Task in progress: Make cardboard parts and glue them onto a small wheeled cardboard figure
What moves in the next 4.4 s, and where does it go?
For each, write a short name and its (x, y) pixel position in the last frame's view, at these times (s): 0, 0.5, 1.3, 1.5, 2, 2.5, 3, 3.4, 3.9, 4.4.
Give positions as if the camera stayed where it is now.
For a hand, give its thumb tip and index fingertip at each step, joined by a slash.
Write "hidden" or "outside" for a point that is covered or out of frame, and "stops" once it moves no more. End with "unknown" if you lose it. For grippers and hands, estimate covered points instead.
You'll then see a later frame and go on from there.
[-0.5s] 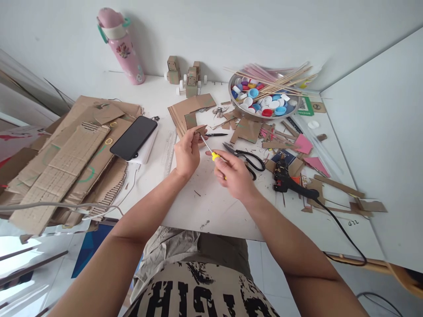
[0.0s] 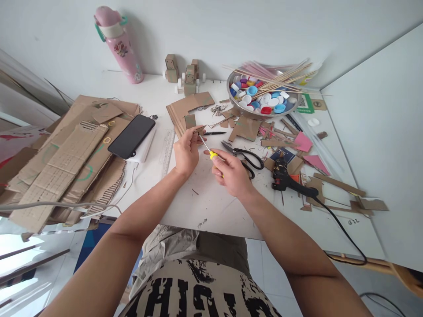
small folded cardboard piece: (194, 126) (206, 130) (211, 133) (212, 133) (210, 133) (212, 134) (199, 124) (210, 139) (215, 144) (223, 140)
yellow and black screwdriver: (213, 155) (216, 148) (216, 152) (216, 153) (218, 154) (220, 152) (216, 156) (237, 145) (239, 149) (242, 146)
left hand: (196, 127)/(203, 128) (206, 137)/(215, 136) (211, 140)/(221, 140) (213, 140)/(222, 141) (210, 144)/(222, 143) (212, 144)/(225, 144) (198, 131)/(209, 130) (198, 122)/(205, 135) (214, 134)/(221, 142) (222, 148)/(225, 139)
right hand: (208, 153)/(200, 156) (208, 146)/(204, 150) (209, 156)/(205, 148) (209, 156)/(207, 150) (209, 155)/(212, 162) (211, 156)/(212, 159) (208, 158)/(217, 166) (221, 144)/(221, 148) (216, 149)/(222, 152) (222, 144)/(225, 146)

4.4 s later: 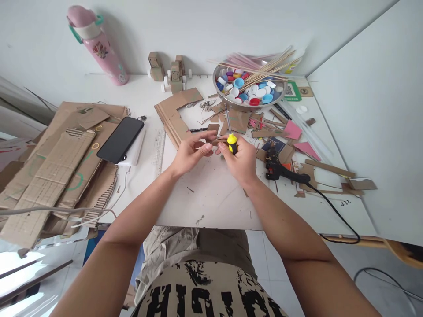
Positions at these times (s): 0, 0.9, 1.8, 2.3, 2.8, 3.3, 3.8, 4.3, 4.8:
small folded cardboard piece: (213, 136) (188, 125) (188, 125) (187, 125) (186, 125) (185, 126) (186, 127) (185, 127) (199, 132)
yellow and black screwdriver: (232, 140) (211, 149) (208, 151) (208, 152) (207, 153) (206, 153) (205, 155) (207, 155) (210, 148)
left hand: (212, 144)/(216, 135) (191, 124)/(194, 123) (190, 128)/(195, 132) (189, 129)/(197, 127) (188, 129)/(195, 126) (188, 131)/(194, 128) (185, 131)/(195, 128) (185, 132)/(196, 129) (197, 144)/(212, 139)
right hand: (212, 140)/(216, 141) (206, 151)/(199, 147) (201, 149)/(195, 154) (203, 155)/(198, 150) (200, 155)/(196, 150) (198, 156)/(194, 151) (199, 154)/(194, 152) (202, 152)/(191, 158) (202, 143)/(200, 153)

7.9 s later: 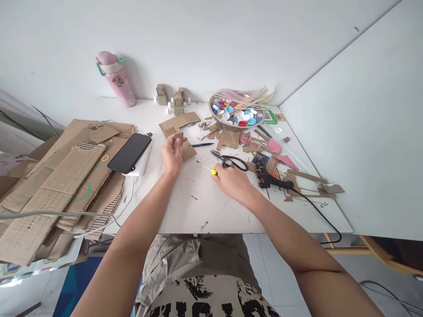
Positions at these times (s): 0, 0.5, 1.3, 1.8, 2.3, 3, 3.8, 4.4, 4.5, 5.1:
small folded cardboard piece: (184, 147) (188, 147) (188, 140) (187, 139) (187, 139) (186, 141) (186, 143) (187, 141) (189, 139) (186, 140)
yellow and black screwdriver: (214, 173) (206, 167) stops
pale pink plastic straw: hidden hidden hidden hidden hidden hidden hidden (237, 81) (237, 83) (202, 151)
left hand: (177, 133)/(180, 137) (186, 140)/(186, 144) (192, 147)/(193, 145) (193, 146)/(193, 145) (192, 146)/(192, 145) (192, 149)/(192, 148) (190, 149)/(192, 150) (194, 149)/(194, 148) (197, 148)/(195, 145) (196, 136)/(188, 138)
right hand: (214, 174)/(214, 173) (216, 152)/(214, 149) (196, 119)/(196, 123) (204, 114)/(201, 114) (230, 110)/(227, 109) (229, 99)/(226, 99) (225, 99)/(223, 98) (232, 82)/(229, 79) (231, 89)/(236, 87) (195, 160)/(210, 156)

